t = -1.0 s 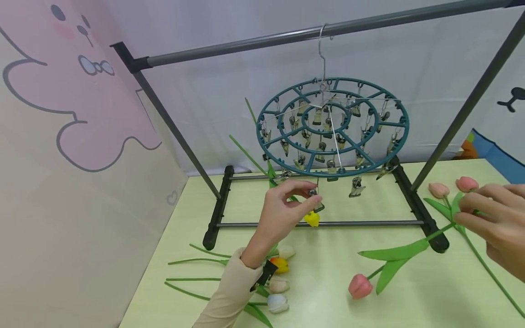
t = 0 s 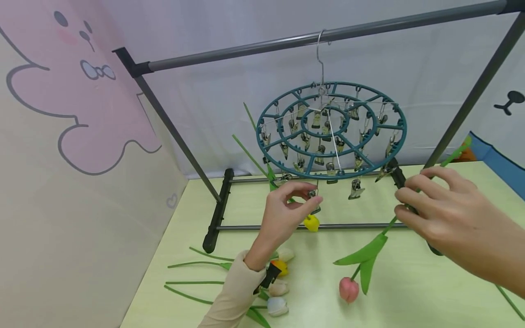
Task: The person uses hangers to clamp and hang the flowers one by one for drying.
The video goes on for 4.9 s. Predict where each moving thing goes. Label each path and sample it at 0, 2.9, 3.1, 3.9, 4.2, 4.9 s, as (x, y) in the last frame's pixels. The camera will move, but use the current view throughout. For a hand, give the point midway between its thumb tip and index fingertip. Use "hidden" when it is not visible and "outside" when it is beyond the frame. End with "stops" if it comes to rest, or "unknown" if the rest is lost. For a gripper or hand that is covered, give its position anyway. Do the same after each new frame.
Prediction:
pink tulip: (381, 238) (329, 224) (321, 223) (302, 217) (300, 216) (295, 214)
left hand: (317, 194) (324, 199) (314, 198) (295, 192) (294, 193) (288, 193)

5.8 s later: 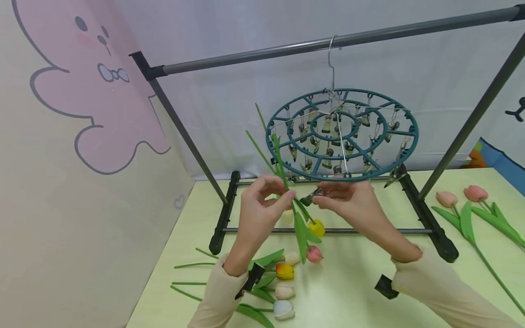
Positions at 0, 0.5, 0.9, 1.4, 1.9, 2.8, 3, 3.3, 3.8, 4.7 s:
pink tulip: (296, 212) (299, 209) (293, 207) (298, 206) (303, 206) (291, 204) (289, 201) (286, 197) (282, 187) (282, 187)
left hand: (290, 190) (290, 187) (288, 184) (293, 184) (296, 183) (279, 189) (275, 190) (270, 191) (267, 191) (288, 183)
right hand: (316, 193) (321, 197) (321, 199) (320, 200) (318, 199) (328, 204) (333, 203) (340, 202) (344, 200) (372, 207)

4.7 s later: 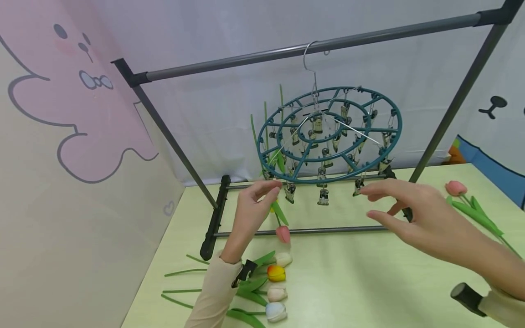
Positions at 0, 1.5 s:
left hand: (279, 187) (302, 193)
right hand: (362, 205) (436, 215)

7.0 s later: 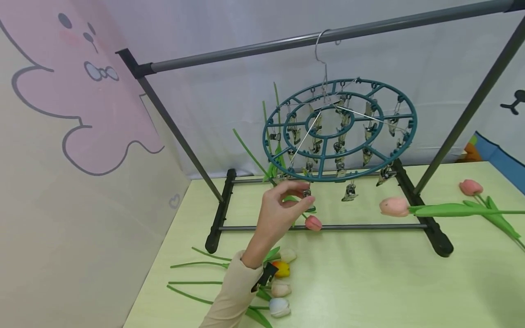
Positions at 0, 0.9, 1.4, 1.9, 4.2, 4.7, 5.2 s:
pale peach tulip: hidden hidden (409, 231) (384, 234) (338, 241) (314, 233) (295, 229)
left hand: (310, 193) (307, 193) (307, 193) (304, 193) (339, 211) (315, 206) (292, 207)

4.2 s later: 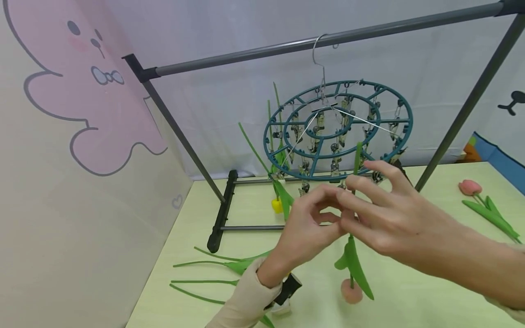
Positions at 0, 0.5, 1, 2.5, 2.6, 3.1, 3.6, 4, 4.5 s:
pale peach tulip: (352, 237) (328, 232) (308, 229) (280, 219) (279, 219) (279, 216) (279, 214) (280, 212) (280, 209)
left hand: (350, 208) (326, 205) (304, 207) (277, 195) (276, 195) (276, 194) (276, 192) (277, 190) (276, 186)

